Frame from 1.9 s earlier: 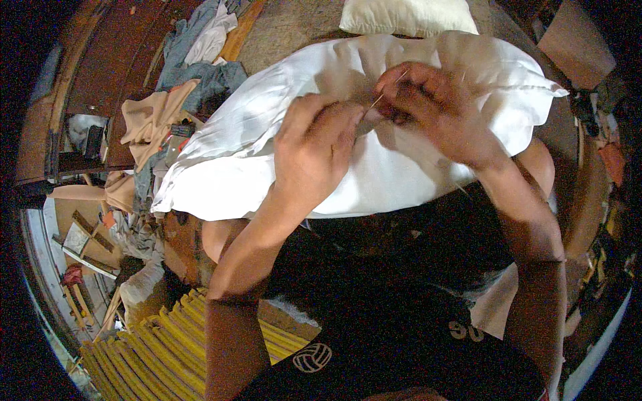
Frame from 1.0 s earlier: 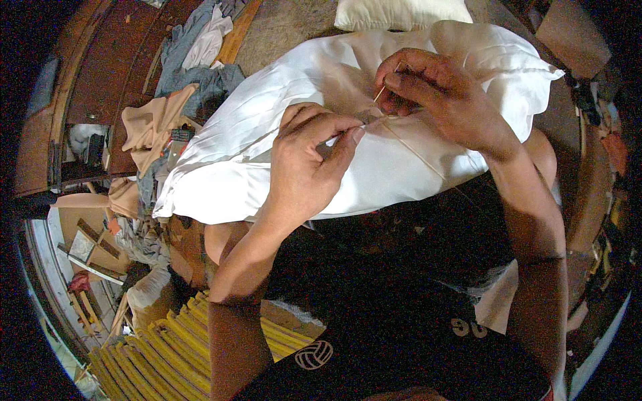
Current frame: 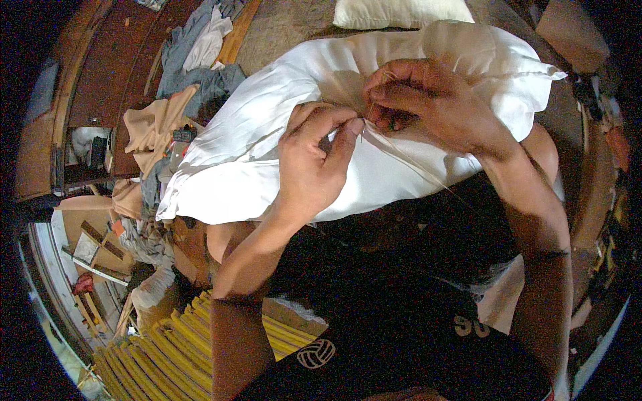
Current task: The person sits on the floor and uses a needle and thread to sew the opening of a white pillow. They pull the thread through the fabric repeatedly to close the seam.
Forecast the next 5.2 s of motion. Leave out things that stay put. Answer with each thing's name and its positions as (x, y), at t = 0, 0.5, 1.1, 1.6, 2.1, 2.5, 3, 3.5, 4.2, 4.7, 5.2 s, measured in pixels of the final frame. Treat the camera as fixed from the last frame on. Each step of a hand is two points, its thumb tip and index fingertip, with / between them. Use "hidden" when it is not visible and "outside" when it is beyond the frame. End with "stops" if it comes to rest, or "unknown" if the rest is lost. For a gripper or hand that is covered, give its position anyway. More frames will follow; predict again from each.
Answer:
white satin pillow: (363, 124) (366, 125) (363, 126) (359, 124) (355, 117) (349, 125) (352, 123) (359, 125) stops
sewing needle with thread: (365, 120) (375, 138) (252, 259) (144, 273) (178, 332) (205, 333) (307, 215) (279, 230) (179, 304) (295, 302) (422, 38)
left hand: (355, 124)/(353, 118) (358, 143)/(369, 130) (333, 240)/(319, 230) (143, 275)/(142, 265) (182, 334)/(179, 333) (205, 328)/(202, 326) (318, 202)/(305, 194) (289, 225)/(282, 219) (178, 309)/(191, 298) (295, 340)/(299, 311) (330, 98)/(335, 53)
right hand: (374, 104)/(366, 100) (384, 101)/(372, 91) (374, 89)/(363, 79) (422, 72)/(414, 52) (440, 63)/(436, 50) (440, 66)/(435, 50) (437, 61)/(432, 52) (439, 72)/(432, 57) (448, 64)/(443, 49) (325, 299)/(308, 294) (483, 9)/(451, 9)

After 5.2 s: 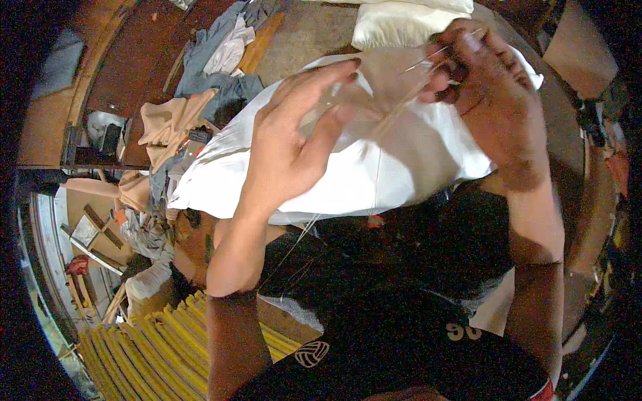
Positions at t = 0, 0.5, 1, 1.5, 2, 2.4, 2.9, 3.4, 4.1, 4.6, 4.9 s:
white satin pillow: (361, 132) (358, 131) (360, 132) (366, 128) (373, 127) (374, 126) (373, 129) stops
sewing needle with thread: (421, 62) (488, 27) (442, 47) (377, 100) (369, 102) (365, 104) (360, 114) (370, 113) (371, 114) stops
left hand: (343, 108)/(350, 71) (351, 122)/(353, 114) (343, 127)/(347, 117) (341, 124)/(343, 115) (337, 126)/(342, 117) (336, 126)/(340, 117) (340, 127)/(345, 119) (358, 156)/(351, 143) (349, 148)/(345, 141) (348, 148)/(345, 141) (350, 145)/(350, 138)
right hand: (473, 36)/(446, 37) (542, 13)/outside (463, 40)/(451, 28) (391, 82)/(383, 89) (388, 89)/(382, 94) (384, 89)/(378, 97) (375, 98)/(371, 108) (386, 86)/(376, 98) (377, 96)/(372, 106) stops

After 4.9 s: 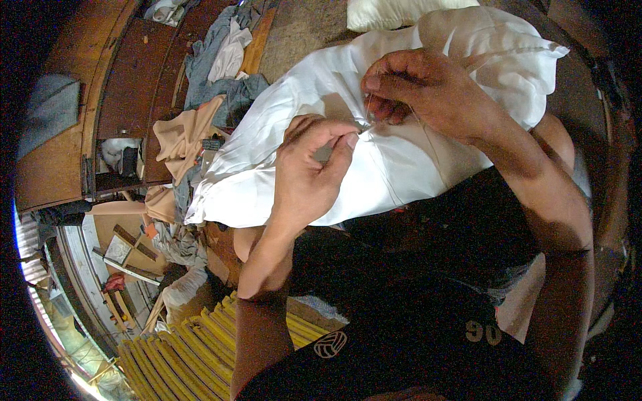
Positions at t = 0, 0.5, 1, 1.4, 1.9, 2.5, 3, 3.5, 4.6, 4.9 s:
white satin pillow: (375, 121) (374, 121) (372, 120) (375, 122) (370, 118) (371, 124) (357, 130) (365, 126) (357, 132) (357, 132)
sewing needle with thread: (368, 106) (369, 108) (364, 119) (360, 132) (245, 235) (236, 301) (289, 245) (266, 239) (308, 283) (326, 239)
left hand: (350, 139)/(349, 132) (354, 140)/(354, 133) (357, 132)/(356, 127) (353, 139)/(354, 133) (272, 228)/(246, 223) (246, 300)/(245, 300) (294, 241)/(281, 231) (276, 234)/(271, 231) (296, 298)/(306, 261) (298, 235)/(291, 190)
right hand: (368, 83)/(367, 95) (366, 86)/(365, 98) (367, 112)/(362, 101) (367, 109)/(356, 93) (362, 73)/(357, 73) (368, 65)/(355, 62) (364, 69)/(353, 65) (368, 69)/(358, 63) (327, 293)/(307, 277) (347, 230)/(331, 226)

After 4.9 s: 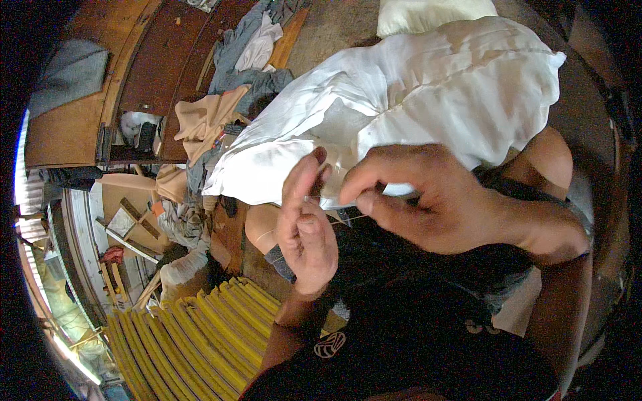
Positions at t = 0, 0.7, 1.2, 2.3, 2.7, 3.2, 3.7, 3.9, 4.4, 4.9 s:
sewing needle with thread: (346, 207) (457, 17) (383, 88) (373, 98) (375, 99) (372, 105) (381, 96) (381, 96) (382, 103) (382, 110)
left hand: (319, 204)/(318, 164) (394, 227)/(403, 211) (351, 118)/(354, 104) (350, 118)/(353, 108) (352, 117)/(353, 110) (354, 118)/(356, 110) (362, 134)/(355, 126) (366, 140)/(361, 133) (362, 137)/(361, 129) (366, 133)/(367, 126)
right hand: (367, 201)/(353, 195) (496, 17)/(446, 6) (401, 71)/(390, 73) (393, 86)/(388, 84) (394, 84)/(389, 84) (388, 86)/(385, 93) (391, 78)/(386, 89) (389, 80)/(385, 90) (388, 83)/(385, 96) (388, 86)/(387, 102)

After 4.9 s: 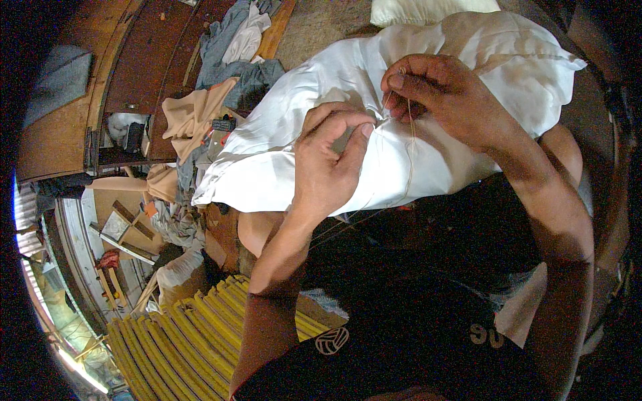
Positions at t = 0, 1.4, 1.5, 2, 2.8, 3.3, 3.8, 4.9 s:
white satin pillow: (387, 118) (386, 115) (397, 108) (379, 117) stops
sewing needle with thread: (384, 104) (279, 196) (205, 227) (218, 275) (309, 212) (181, 278) (167, 269) (278, 214)
left hand: (366, 129)/(367, 121) (286, 186)/(280, 180) (205, 222)/(216, 217) (226, 275)/(224, 272) (321, 205)/(309, 196) (160, 281)/(165, 274) (160, 263)/(166, 265) (289, 213)/(280, 200)
right hand: (391, 77)/(389, 95) (374, 93)/(364, 97) (383, 90)/(373, 93) (471, 3)/(425, 2) (448, 30)/(414, 29) (459, 63)/(446, 40) (472, 58)/(468, 51) (422, 79)/(409, 66)

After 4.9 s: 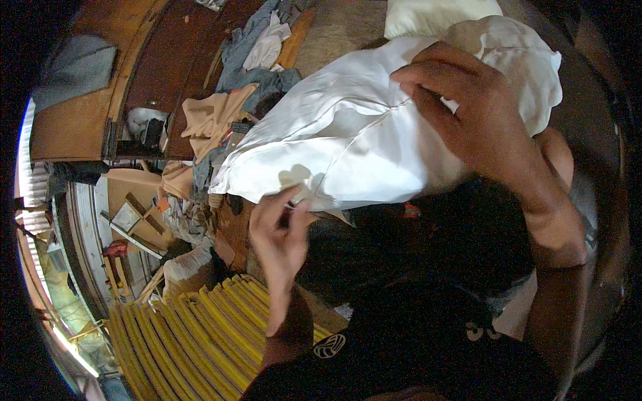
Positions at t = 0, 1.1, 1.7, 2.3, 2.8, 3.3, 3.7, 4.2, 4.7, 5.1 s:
sewing needle with thread: (292, 204) (337, 223) (486, 41) (397, 86) (390, 86) (389, 87) (392, 89) (392, 91) (389, 94) (394, 97)
left hand: (302, 203)/(295, 191) (318, 238)/(326, 192) (372, 276)/(386, 248) (367, 112)/(368, 92) (371, 111)/(374, 101) (368, 109)/(370, 101) (369, 111)/(373, 103) (367, 110)/(371, 99) (370, 111)/(375, 101) (369, 113)/(375, 104)
right hand: (421, 87)/(409, 76) (363, 232)/(359, 221) (524, 57)/(492, 38) (407, 73)/(411, 74) (409, 63)/(405, 63) (408, 74)/(403, 75) (408, 76)/(406, 77) (408, 78)/(406, 80) (405, 78)/(404, 84) (403, 82)/(402, 90)

